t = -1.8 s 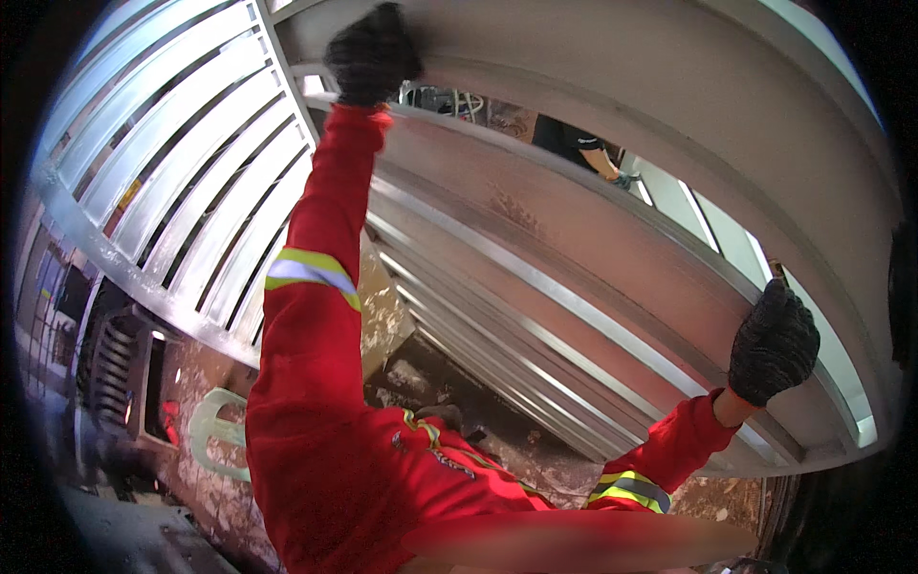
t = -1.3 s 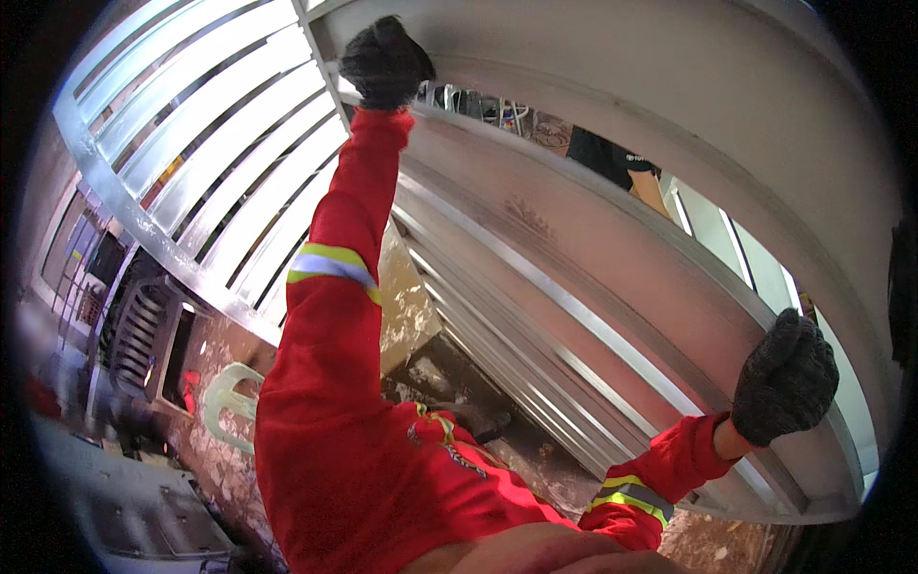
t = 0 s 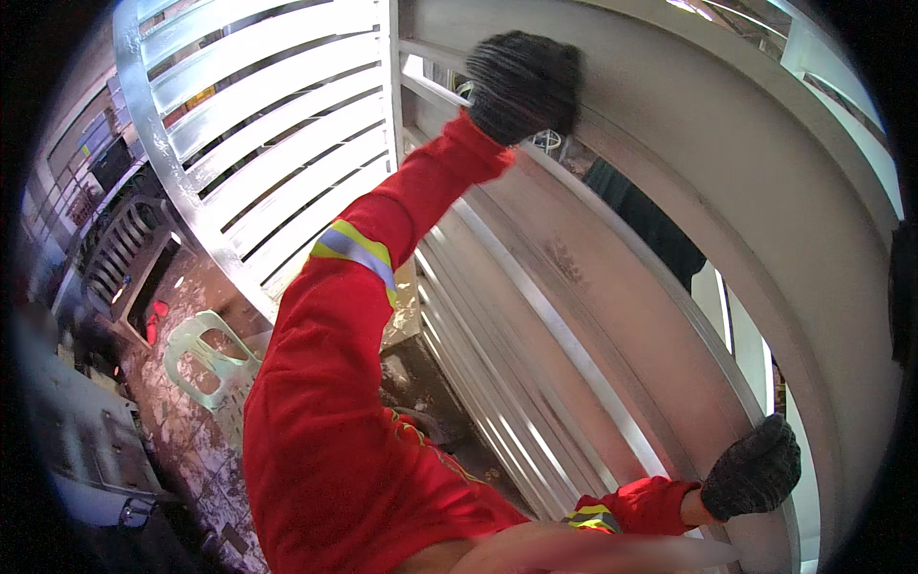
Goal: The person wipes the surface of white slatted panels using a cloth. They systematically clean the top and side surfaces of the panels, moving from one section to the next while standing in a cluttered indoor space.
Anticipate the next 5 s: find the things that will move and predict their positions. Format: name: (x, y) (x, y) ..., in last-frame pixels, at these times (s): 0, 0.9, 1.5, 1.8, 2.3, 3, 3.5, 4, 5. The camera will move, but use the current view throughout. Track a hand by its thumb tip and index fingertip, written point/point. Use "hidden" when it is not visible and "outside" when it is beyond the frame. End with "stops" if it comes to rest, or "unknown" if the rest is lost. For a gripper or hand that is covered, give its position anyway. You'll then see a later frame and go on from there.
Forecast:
dark folded abrasive cloth: (569, 98) (626, 136) (575, 99) (639, 124) (627, 129) (533, 72) (501, 61) (506, 74) (516, 78)
left hand: (566, 92)/(562, 56) (591, 103)/(592, 68) (563, 76)/(561, 55) (606, 99)/(607, 74) (586, 94)/(588, 59) (543, 67)/(535, 42) (505, 51)/(497, 26) (520, 63)/(515, 40) (520, 58)/(512, 40)

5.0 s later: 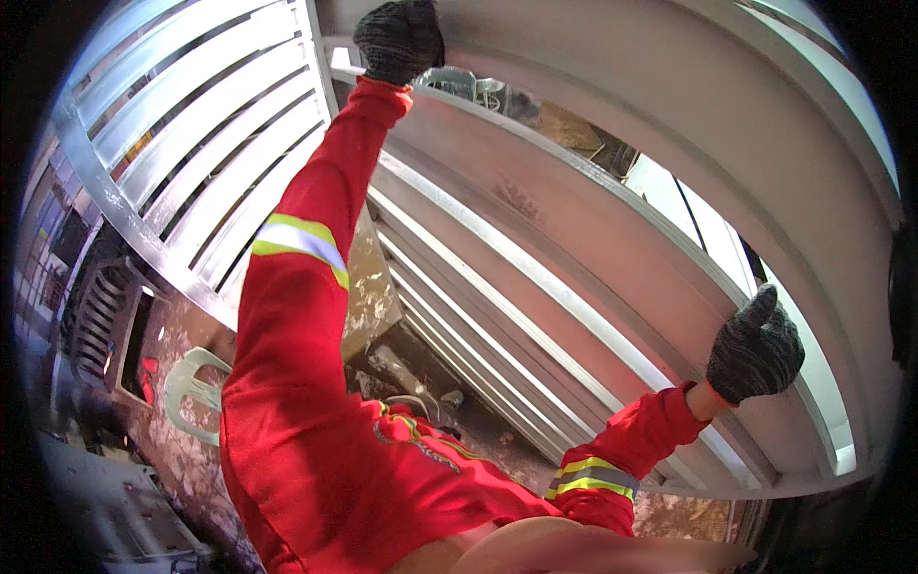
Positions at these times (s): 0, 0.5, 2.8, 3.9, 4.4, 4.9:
dark folded abrasive cloth: (436, 46) (469, 42) (407, 36) (371, 43) (373, 32) (341, 27)
left hand: (436, 27)/(426, 13) (491, 38)/(480, 13) (396, 8)/(388, 3) (375, 30)/(371, 26) (383, 23)/(375, 16) (362, 11)/(362, 10)
right hand: (766, 288)/(766, 307) (764, 284)/(768, 306) (678, 222)/(682, 193) (664, 187)/(677, 225) (679, 207)/(698, 226) (703, 217)/(710, 254)

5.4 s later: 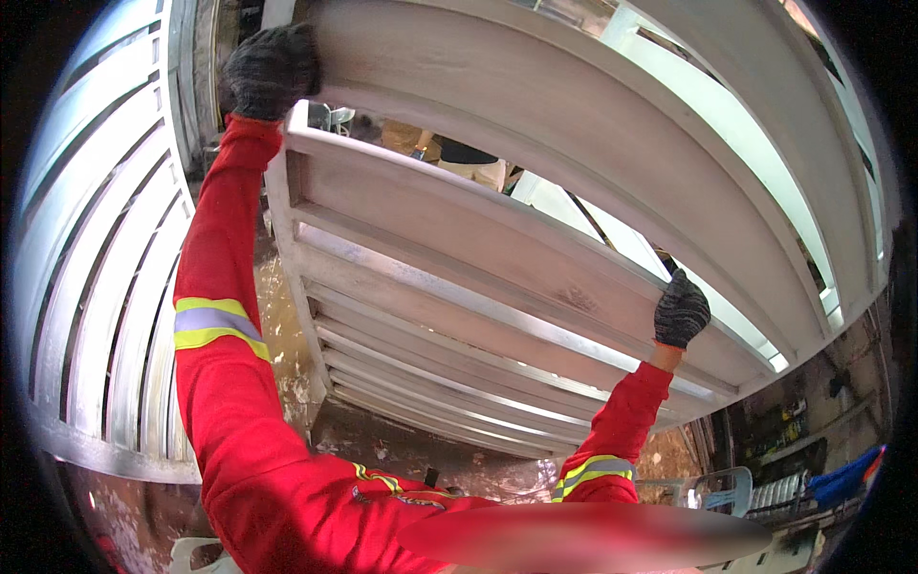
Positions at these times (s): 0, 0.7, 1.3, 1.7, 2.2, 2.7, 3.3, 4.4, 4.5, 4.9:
dark folded abrasive cloth: (311, 69) (340, 71) (412, 102) hidden hidden hidden hidden hidden hidden hidden
left hand: (331, 52)/(317, 44) (378, 65)/(369, 54) (381, 73)/(368, 69) (311, 78)/(288, 83) (274, 457)/(266, 455) (288, 489)/(282, 489) (311, 468)/(306, 470) (443, 467)/(431, 464) (445, 476)/(431, 473) (400, 514)/(391, 507)
right hand: (677, 272)/(675, 288) (684, 274)/(679, 288) (683, 273)/(679, 292) (675, 290)/(679, 277) (379, 177)/(418, 165) (357, 183)/(389, 152) (284, 122)/(274, 87) (754, 331)/(767, 312) (772, 354)/(787, 345) (727, 333)/(735, 324)

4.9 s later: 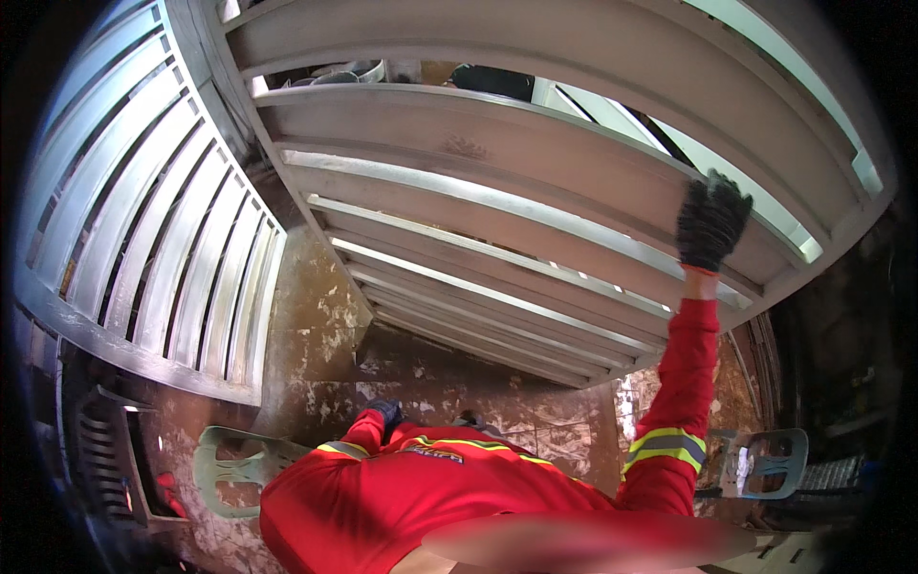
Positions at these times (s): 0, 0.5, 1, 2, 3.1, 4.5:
dark folded abrasive cloth: hidden hidden hidden (234, 131) (263, 118) (255, 122)
left hand: (396, 411)/(392, 406) (341, 416)/(338, 415) (309, 442)/(306, 441) (224, 118)/(220, 121) (255, 116)/(242, 122) (262, 112)/(254, 109)
right hand: (700, 181)/(715, 173) (331, 106)/(350, 82) (268, 121)/(266, 94) (420, 85)/(439, 81) (424, 85)/(440, 77) (457, 93)/(463, 80)

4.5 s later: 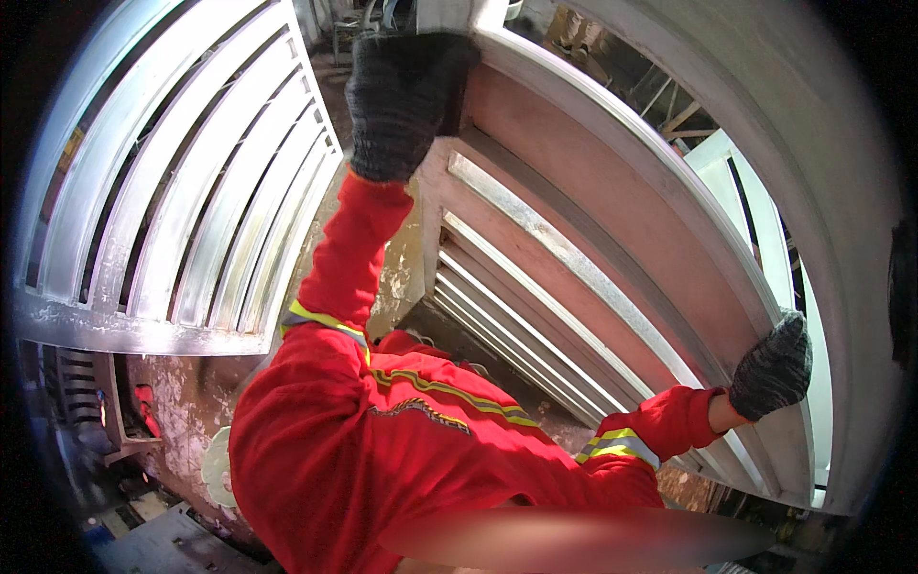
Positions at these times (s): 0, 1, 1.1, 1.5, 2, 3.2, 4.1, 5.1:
dark folded abrasive cloth: (439, 75) (399, 114) (422, 66) (418, 75) (447, 34) (421, 74) (514, 78) (534, 124)
left hand: (468, 62)/(445, 41) (434, 92)/(429, 78) (455, 68)/(452, 48) (470, 70)/(454, 47) (488, 47)/(472, 24) (463, 61)/(398, 29) (538, 112)/(502, 51) (552, 151)/(519, 89)
right hand: (785, 323)/(797, 309) (788, 326)/(798, 316) (789, 326)/(797, 316) (791, 325)/(800, 314) (787, 327)/(799, 315) (791, 328)/(794, 321) (786, 330)/(791, 309) (815, 357)/(815, 343)

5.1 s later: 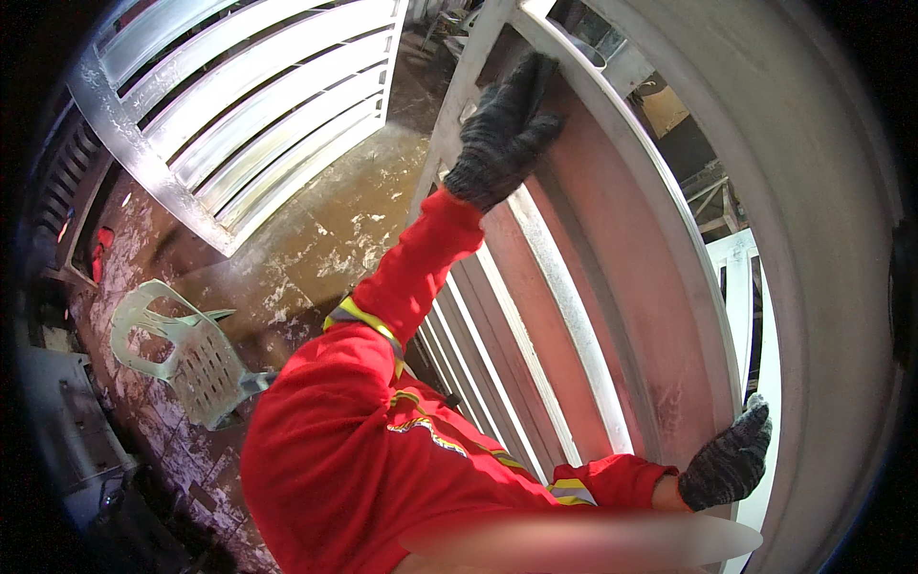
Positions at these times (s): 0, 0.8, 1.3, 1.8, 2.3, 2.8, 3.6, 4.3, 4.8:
dark folded abrasive cloth: (534, 83) (475, 250) (455, 293) (452, 173) (520, 38) (539, 44) (546, 54) (541, 36) (545, 41)
left hand: (540, 107)/(533, 56) (439, 216)/(500, 224) (429, 304)/(452, 262) (465, 186)/(471, 156) (519, 63)/(520, 28) (526, 69)/(539, 33) (538, 79)/(546, 43) (535, 63)/(541, 31) (537, 81)/(546, 42)
right hand: (760, 409)/(761, 404) (479, 292)/(506, 245) (470, 309)/(472, 300) (647, 395)/(676, 380) (738, 400)/(753, 392) (754, 395)/(755, 387) (752, 392)/(752, 389) (750, 387)/(748, 388) (738, 394)/(745, 392)

